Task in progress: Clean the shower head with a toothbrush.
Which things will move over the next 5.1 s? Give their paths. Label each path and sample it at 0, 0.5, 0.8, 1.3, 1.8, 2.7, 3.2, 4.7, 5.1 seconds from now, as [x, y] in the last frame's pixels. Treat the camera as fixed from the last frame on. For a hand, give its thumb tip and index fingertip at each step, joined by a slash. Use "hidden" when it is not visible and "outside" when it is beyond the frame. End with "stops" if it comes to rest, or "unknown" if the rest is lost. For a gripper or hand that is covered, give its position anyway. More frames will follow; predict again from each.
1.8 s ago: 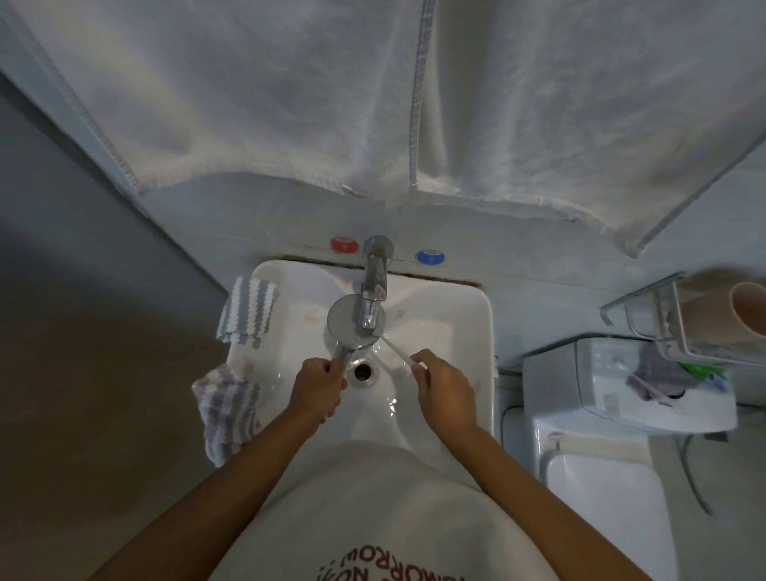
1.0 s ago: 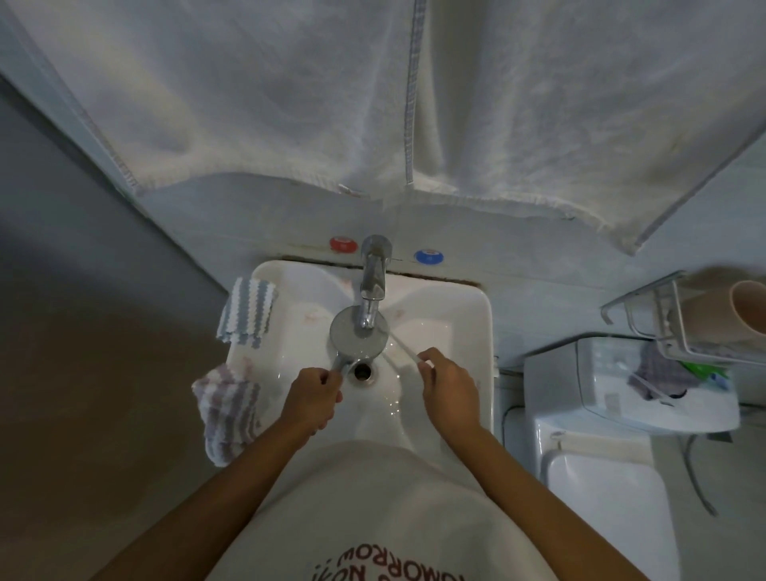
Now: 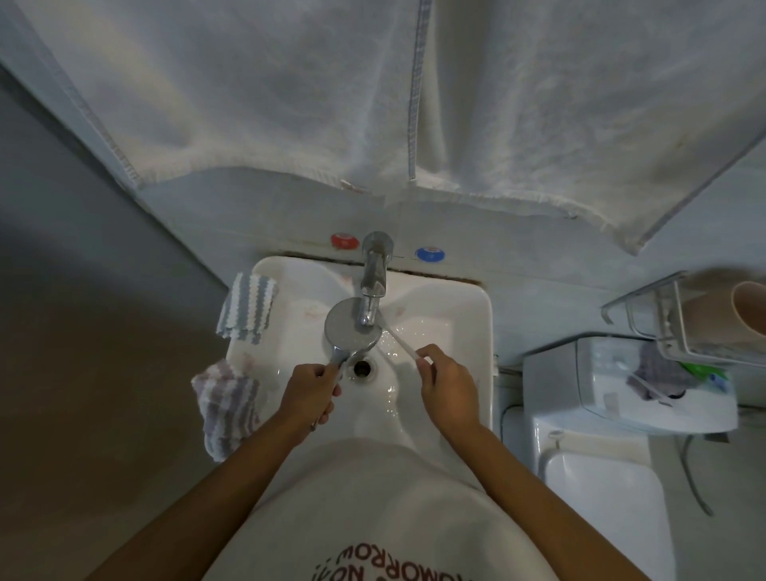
chrome handheld shower head: [348, 333] [363, 341] [362, 342] [380, 340] [398, 325] [417, 306] [408, 310] [379, 346] [373, 342]
white toothbrush: [405, 345] [406, 345] [413, 345] [414, 344] [406, 350] [401, 350] [405, 350] [388, 354] [376, 358]
left hand: [339, 363]/[341, 386] [344, 368]/[342, 393] [341, 368]/[341, 391] [347, 377]/[358, 381] [340, 352]/[359, 365] [360, 319]/[375, 332] [352, 326]/[367, 341] [345, 377]/[341, 385] [337, 375]/[332, 383]
right hand: [423, 358]/[417, 359] [423, 357]/[420, 359] [428, 356]/[424, 360] [431, 360]/[428, 366] [422, 363]/[419, 366] [418, 365]/[413, 366] [424, 364]/[421, 367] [408, 364]/[405, 364] [397, 366]/[393, 365]

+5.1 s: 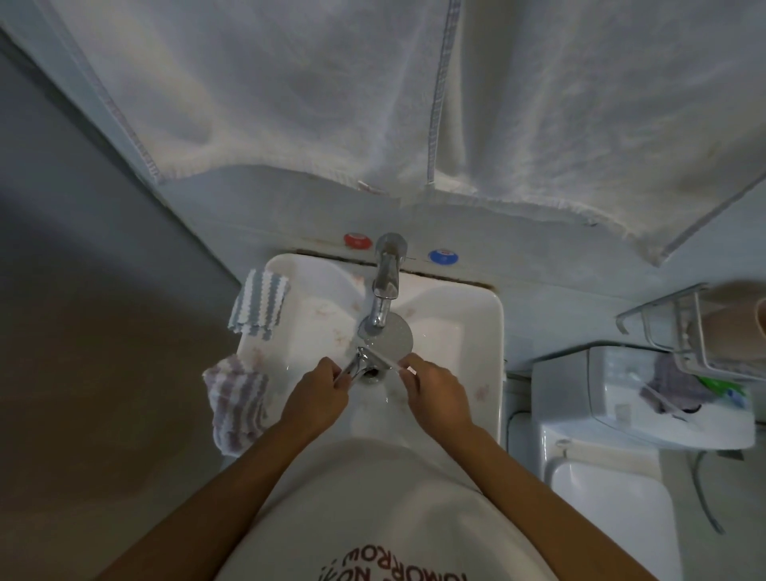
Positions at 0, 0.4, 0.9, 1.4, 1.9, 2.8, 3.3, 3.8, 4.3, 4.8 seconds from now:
chrome handheld shower head: [383, 343] [392, 334] [392, 329] [380, 335] [370, 338] [359, 347] [383, 361] [377, 352] stops
white toothbrush: [385, 359] [393, 354] [404, 364] [396, 362] [407, 359] [406, 359] [420, 350] [396, 355] [392, 362] [399, 356]
left hand: [345, 374]/[340, 382] [355, 361]/[348, 369] [357, 352]/[350, 362] [348, 364]/[342, 374] [340, 371]/[338, 379] [331, 382]/[330, 392] [343, 389]/[339, 398] [345, 379]/[338, 388] stops
right hand: [406, 368]/[402, 367] [414, 366]/[412, 368] [425, 374]/[422, 379] [421, 375]/[418, 378] [433, 373]/[428, 378] [430, 373]/[424, 376] [434, 364]/[430, 368] [417, 367]/[413, 368] [411, 372]/[407, 372] [420, 371]/[416, 374]

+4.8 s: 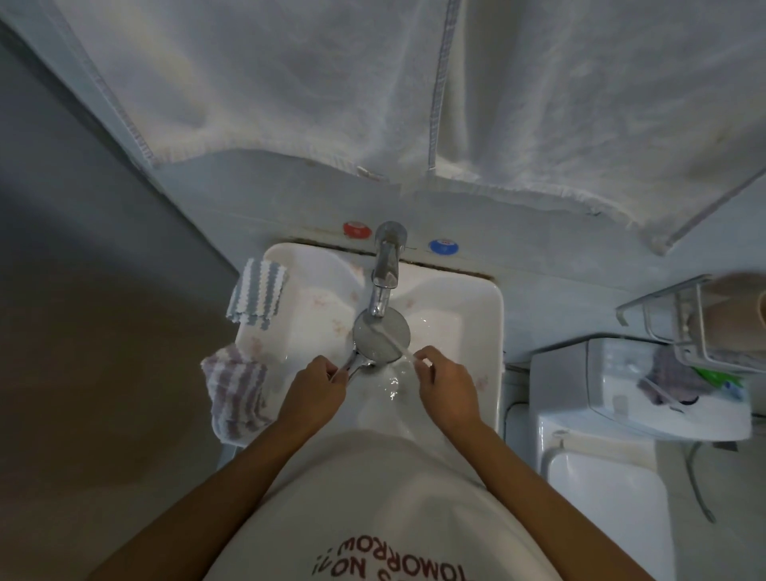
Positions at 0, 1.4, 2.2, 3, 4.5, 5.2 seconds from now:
chrome handheld shower head: [376, 343] [350, 327] [374, 343] [362, 337] [375, 343] [385, 343]
white toothbrush: [399, 346] [393, 361] [410, 340] [417, 343] [406, 345] [397, 340]
left hand: [344, 369]/[338, 379] [328, 363]/[327, 375] [342, 373]/[336, 385] [335, 373]/[332, 384] [344, 372]/[337, 382] [352, 373]/[344, 383]
right hand: [419, 361]/[415, 364] [414, 371]/[410, 375] [423, 350]/[419, 354] [434, 356]/[429, 359] [428, 360]/[423, 362] [414, 351]/[411, 352]

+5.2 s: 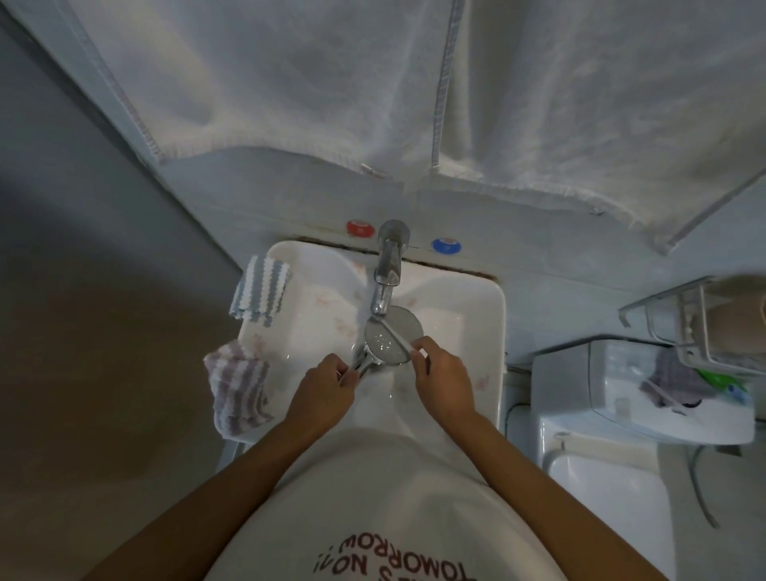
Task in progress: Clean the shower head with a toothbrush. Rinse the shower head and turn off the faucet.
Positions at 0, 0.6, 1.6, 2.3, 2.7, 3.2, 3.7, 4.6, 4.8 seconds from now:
chrome handheld shower head: [387, 341] [367, 330] [371, 341] [370, 339] [370, 338] [362, 332] [374, 367] [367, 343] [369, 339]
white toothbrush: [399, 338] [386, 361] [444, 354] stops
left hand: [353, 370]/[346, 380] [342, 362]/[339, 374] [341, 374]/[337, 384] [342, 370]/[337, 381] [343, 368]/[338, 380] [375, 322]/[354, 326] [375, 309]/[368, 319] [357, 305]/[356, 322] [347, 308]/[358, 326]
right hand: [416, 350]/[412, 351] [403, 368]/[402, 371] [431, 292]/[414, 316] [389, 247]/[378, 260] [441, 278]/[421, 291] [384, 312]/[377, 321] [382, 309]/[377, 318] [371, 317]/[375, 322] [386, 312]/[381, 314]

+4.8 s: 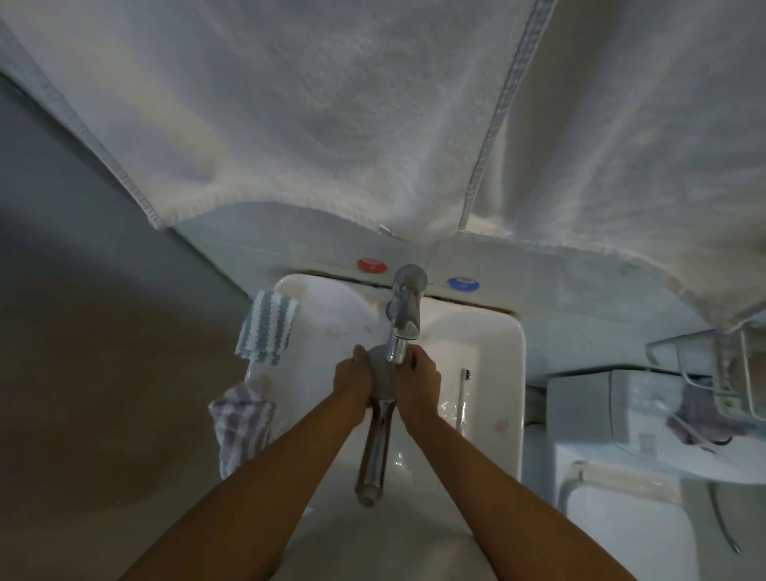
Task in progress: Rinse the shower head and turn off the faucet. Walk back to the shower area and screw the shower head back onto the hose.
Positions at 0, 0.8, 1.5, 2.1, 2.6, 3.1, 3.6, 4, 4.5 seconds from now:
chrome handheld shower head: [382, 383] [377, 388] [403, 395] [480, 391] [491, 406] [561, 455] outside outside outside
left hand: [358, 350]/[369, 366] [367, 410]/[377, 437] [423, 407]/[427, 424] [383, 425]/[393, 429] [380, 444]/[388, 446] [331, 434]/[335, 459] outside outside outside
right hand: [400, 355]/[394, 357] [404, 314]/[416, 356] [420, 411]/[391, 428] [469, 420]/[469, 431] [480, 430]/[481, 450] [537, 493]/[535, 516] outside outside outside

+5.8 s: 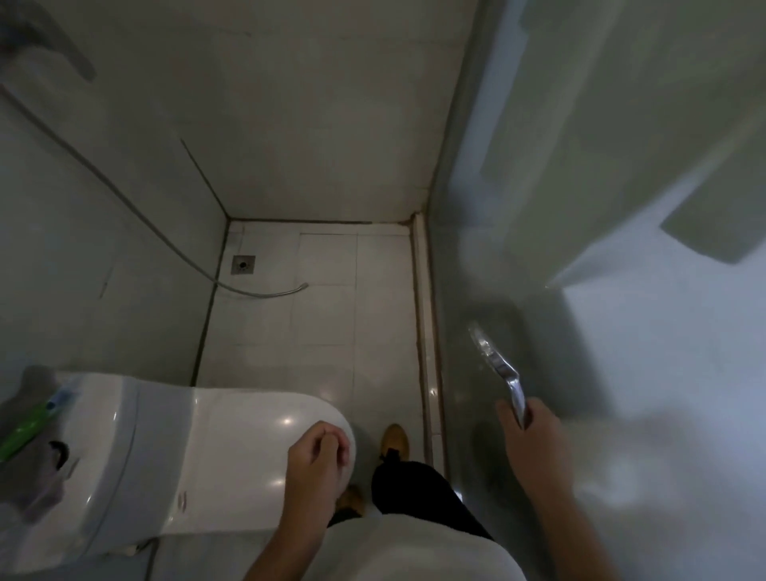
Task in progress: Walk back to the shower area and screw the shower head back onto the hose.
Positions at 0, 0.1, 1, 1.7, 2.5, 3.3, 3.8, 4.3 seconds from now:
chrome handheld shower head: [498, 362] [494, 332] [400, 174] [333, 180] [322, 248] [324, 263] [316, 237] [289, 149]
metal shower hose: [141, 217] [141, 217] [141, 217] [141, 217] [141, 217] [250, 290] [246, 267] [194, 197]
left hand: [331, 439]/[348, 455] [339, 399]/[357, 411] [279, 223]/[292, 220] [294, 219]/[297, 224] [302, 270]/[296, 273] [304, 291]/[297, 285] [302, 257]/[302, 258] [259, 162]/[260, 160]
right hand: [504, 404]/[514, 427] [501, 376]/[511, 395] [403, 197]/[406, 209] [340, 197]/[340, 192] [324, 262]/[325, 258] [323, 274]/[324, 274] [315, 250]/[316, 248] [286, 163]/[288, 158]

